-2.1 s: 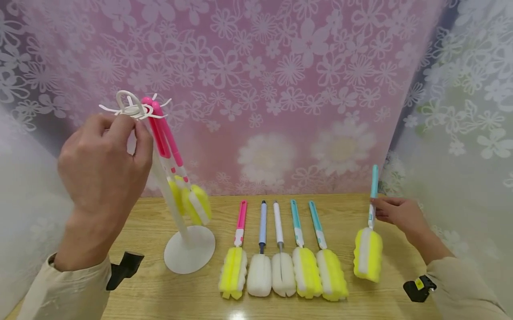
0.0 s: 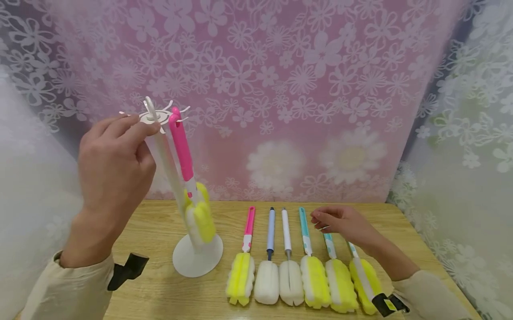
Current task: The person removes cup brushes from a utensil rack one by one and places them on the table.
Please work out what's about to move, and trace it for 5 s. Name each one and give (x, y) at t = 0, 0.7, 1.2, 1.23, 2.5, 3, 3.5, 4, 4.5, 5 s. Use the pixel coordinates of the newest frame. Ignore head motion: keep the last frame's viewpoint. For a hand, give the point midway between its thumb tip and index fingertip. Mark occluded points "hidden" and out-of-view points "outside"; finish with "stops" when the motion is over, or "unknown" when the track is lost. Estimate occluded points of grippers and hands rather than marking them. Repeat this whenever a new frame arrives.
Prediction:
pink-handled yellow sponge brush: (190, 180) (190, 180) (189, 179) (189, 179) (321, 168) (402, 223) (384, 252) (376, 255) stops
left hand: (154, 131) (169, 129) (169, 127) (170, 127) (166, 128) (166, 128) (166, 127) (166, 126) (166, 127) (169, 121)
right hand: (319, 215) (228, 194) (196, 173) (196, 173) (325, 159) (403, 203) (381, 228) (371, 238) (376, 235) (332, 214)

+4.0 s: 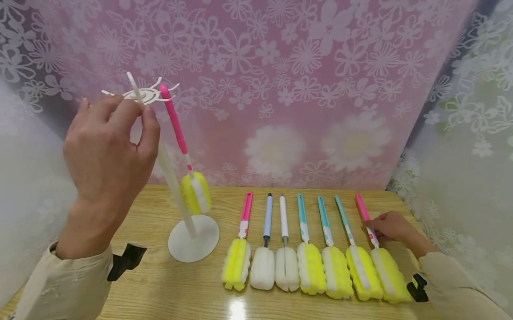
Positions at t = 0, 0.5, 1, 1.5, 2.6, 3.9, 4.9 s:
pink-handled yellow sponge brush: (186, 156) (186, 156) (186, 156) (186, 156) (209, 155) hidden (400, 249)
right hand: (370, 228) (376, 226) (333, 205) (234, 174) (218, 148) unknown

